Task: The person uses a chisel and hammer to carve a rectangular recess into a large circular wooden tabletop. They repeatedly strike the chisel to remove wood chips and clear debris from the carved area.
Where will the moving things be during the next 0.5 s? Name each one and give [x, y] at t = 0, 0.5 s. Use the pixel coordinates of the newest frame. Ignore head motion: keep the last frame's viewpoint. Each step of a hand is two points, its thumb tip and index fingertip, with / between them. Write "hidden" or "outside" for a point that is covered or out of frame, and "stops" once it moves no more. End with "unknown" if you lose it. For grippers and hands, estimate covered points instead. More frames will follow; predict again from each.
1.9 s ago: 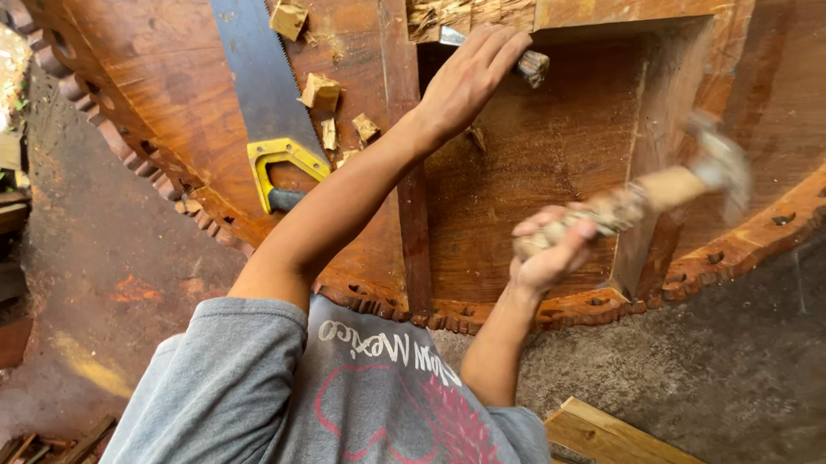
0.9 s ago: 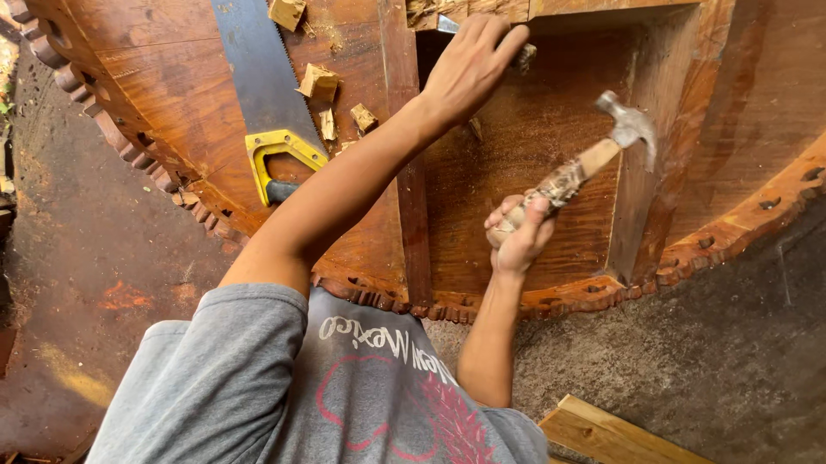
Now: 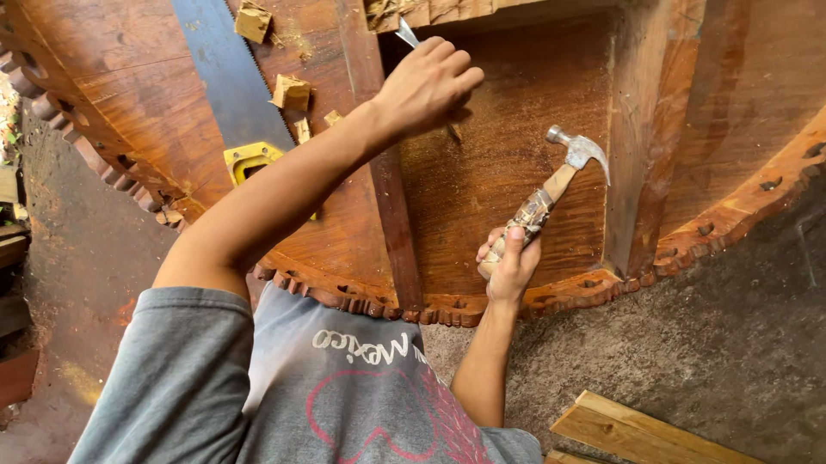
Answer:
claw hammer with wrapped wooden handle: [545, 201] [529, 218]
chisel with worn wooden handle: [430, 66] [394, 77]
left hand: [463, 100]/[459, 86] [395, 121]/[402, 107]
right hand: [520, 227]/[512, 224] [499, 248]/[497, 245]

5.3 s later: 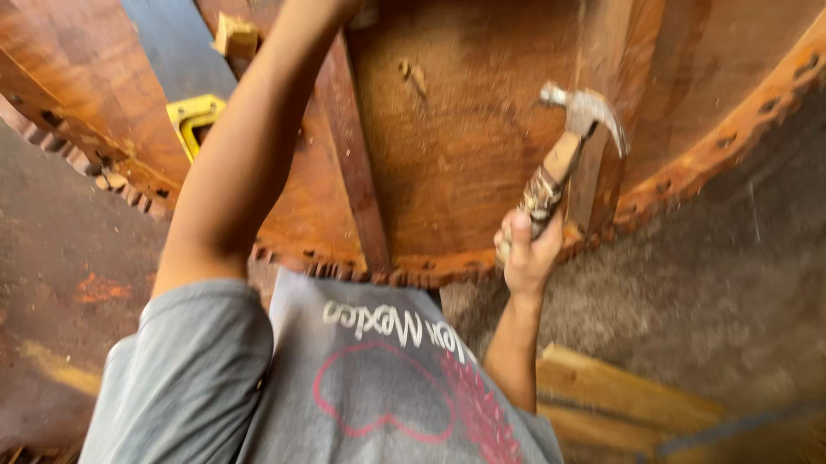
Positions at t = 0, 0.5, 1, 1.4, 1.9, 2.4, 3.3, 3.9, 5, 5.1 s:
claw hammer with wrapped wooden handle: [551, 178] [582, 204] [539, 176] [485, 149] [477, 149] [473, 152] [471, 175] [402, 166] [449, 183] [457, 188]
chisel with worn wooden handle: hidden hidden hidden [274, 96] [255, 75] [399, 87] [381, 30] [377, 23] [380, 32] [382, 38]
right hand: [523, 216]/[529, 203] [560, 238]/[553, 232] [523, 211]/[525, 217] [475, 184]/[485, 189] [463, 183]/[478, 184] [459, 185]/[473, 187] [448, 204]/[437, 197] [377, 197]/[365, 191] [434, 207]/[419, 203] [441, 213]/[427, 208]

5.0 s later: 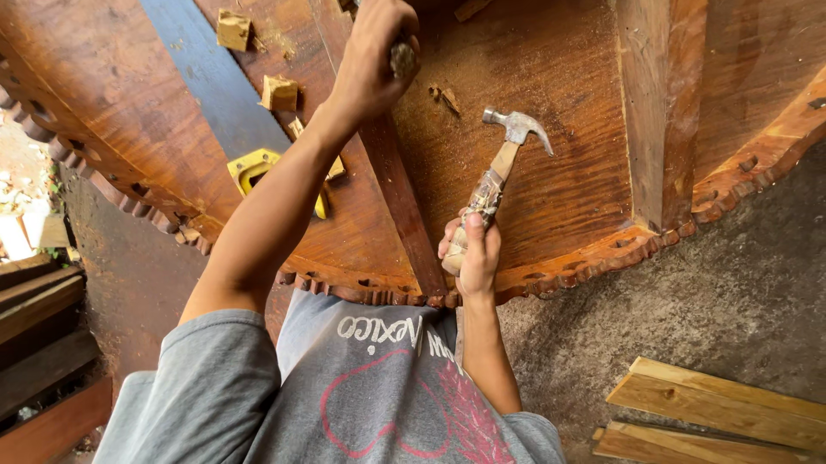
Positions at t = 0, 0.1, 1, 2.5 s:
claw hammer with wrapped wooden handle: [490, 187] [500, 191] [517, 182] [459, 193]
left hand: [406, 50]/[406, 35] [410, 54]/[410, 40] [427, 90]/[428, 77] [399, 63]/[409, 56]
right hand: [477, 215]/[461, 213] [486, 220]/[470, 216] [498, 216]/[482, 209] [432, 229]/[413, 226]

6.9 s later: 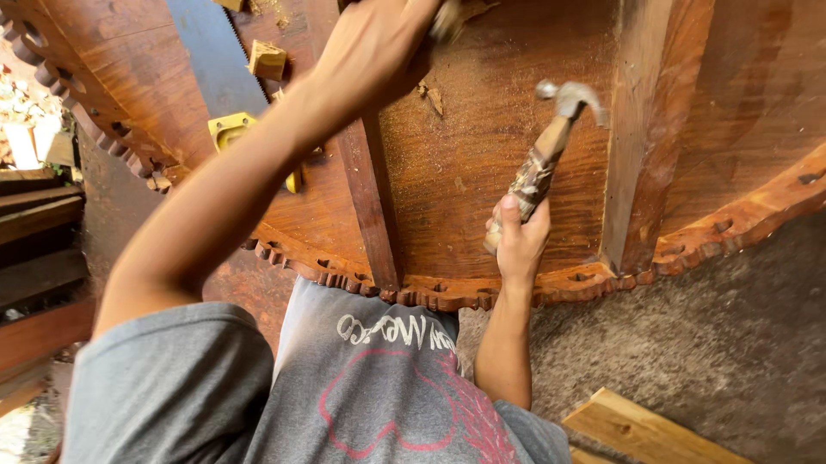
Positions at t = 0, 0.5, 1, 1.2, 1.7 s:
claw hammer with wrapped wooden handle: [541, 162] [482, 168] [484, 169] [482, 175] [474, 192]
chisel with worn wooden handle: [432, 18] [341, 194] [362, 232] [356, 238] [240, 235]
left hand: [409, 51]/[404, 32] [347, 204]/[345, 170] [363, 237]/[355, 222] [358, 238]/[346, 223] [247, 210]/[229, 197]
right hand: [508, 197]/[512, 198] [479, 212]/[508, 188] [481, 217]/[508, 193] [481, 217]/[511, 192] [473, 243]/[503, 211]

